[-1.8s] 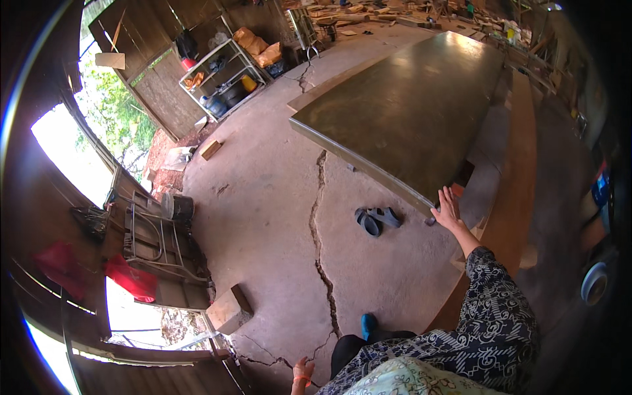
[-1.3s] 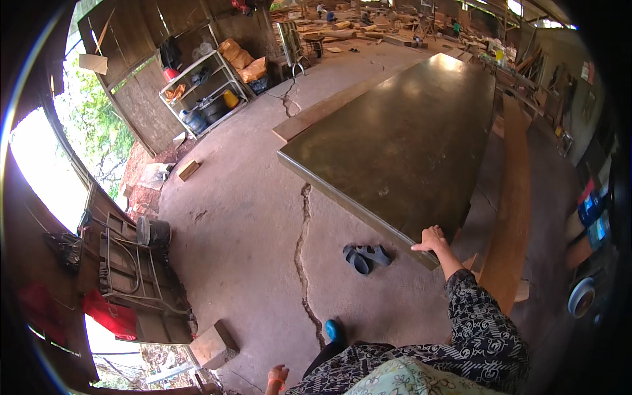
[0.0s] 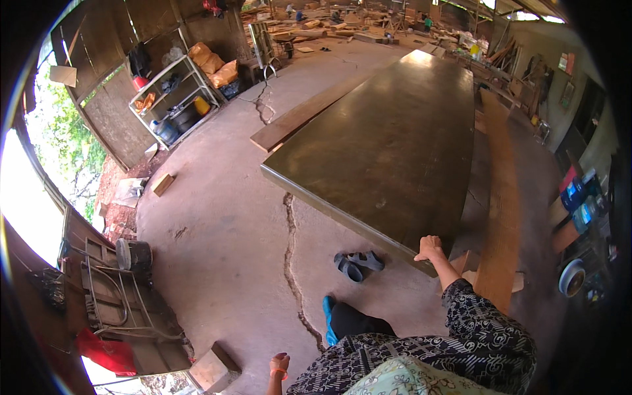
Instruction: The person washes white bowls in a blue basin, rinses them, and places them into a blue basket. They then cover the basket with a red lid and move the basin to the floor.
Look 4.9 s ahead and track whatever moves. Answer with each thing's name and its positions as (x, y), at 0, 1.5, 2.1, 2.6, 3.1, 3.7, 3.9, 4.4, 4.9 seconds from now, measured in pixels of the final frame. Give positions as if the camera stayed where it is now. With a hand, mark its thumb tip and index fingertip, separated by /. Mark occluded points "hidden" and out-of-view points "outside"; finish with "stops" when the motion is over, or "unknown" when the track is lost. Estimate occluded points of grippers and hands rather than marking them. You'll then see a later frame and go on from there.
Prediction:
left hand: (288, 357)/(286, 353) (288, 361)/(286, 357) (287, 367)/(285, 363) (286, 362)/(284, 358) (282, 378)/(280, 376) (282, 357)/(280, 353) (278, 366)/(276, 363) (282, 373)/(280, 370) (285, 364)/(284, 360)

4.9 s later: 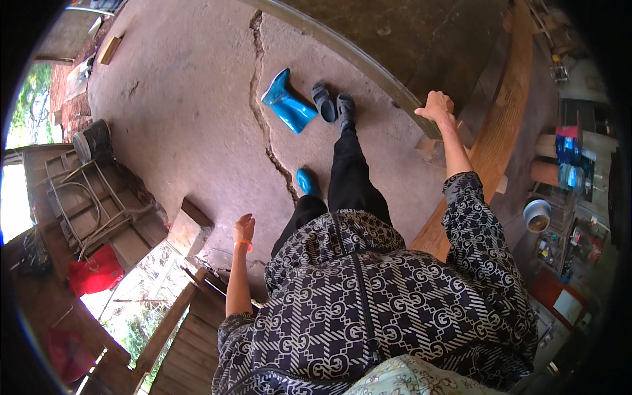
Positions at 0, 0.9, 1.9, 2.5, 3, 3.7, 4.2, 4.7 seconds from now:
left hand: (252, 220)/(251, 214) (256, 205)/(255, 202) (264, 201)/(259, 198) (268, 170)/(265, 169) (280, 195)/(275, 193) (278, 205)/(274, 203) (276, 182)/(273, 180) (286, 209)/(281, 208)
right hand: (419, 112)/(431, 103) (411, 114)/(437, 92) stops

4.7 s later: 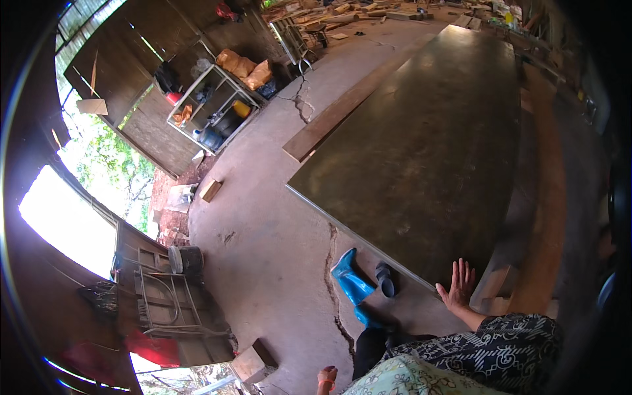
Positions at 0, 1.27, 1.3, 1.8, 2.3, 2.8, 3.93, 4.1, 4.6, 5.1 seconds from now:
left hand: (337, 367)/(335, 365) (345, 347)/(343, 342) (347, 345)/(344, 341) (343, 352)/(340, 348) (352, 350)/(349, 346) (349, 344)/(346, 340) (340, 340)/(338, 334) (328, 335)/(327, 332) (326, 346)/(326, 343) (321, 312)/(323, 315)

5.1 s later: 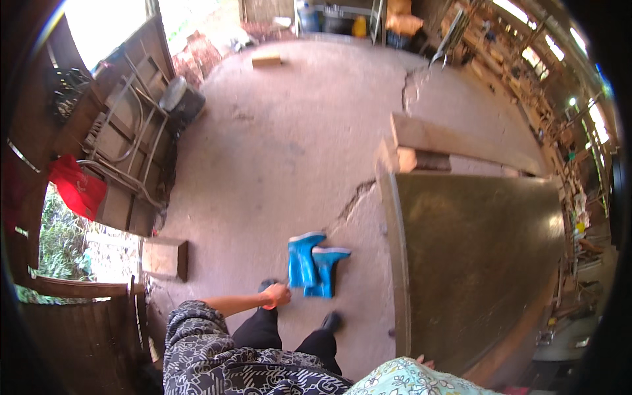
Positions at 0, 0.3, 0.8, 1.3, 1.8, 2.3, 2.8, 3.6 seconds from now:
blue rubber boot: (325, 270) (325, 270) (325, 270) (325, 270) (339, 254) (329, 295) (390, 312) hidden
blue rubber boot: (302, 260) (302, 260) (302, 260) (297, 263) (323, 275) (324, 274) (403, 296) (419, 299)
left hand: (289, 297)/(286, 300) (327, 322)/(328, 323) (323, 327)/(327, 327) (317, 324)/(320, 324) (316, 329)/(319, 329) (314, 334)/(318, 334) (319, 336)/(322, 335) (323, 337)/(325, 337)
right hand: (420, 357)/(433, 357) (370, 301)/(369, 294) (310, 258)/(315, 256) (304, 259)/(308, 259) (327, 273)/(340, 272) (331, 274)/(334, 275) (409, 297)/(415, 297) (430, 303)/(430, 306)

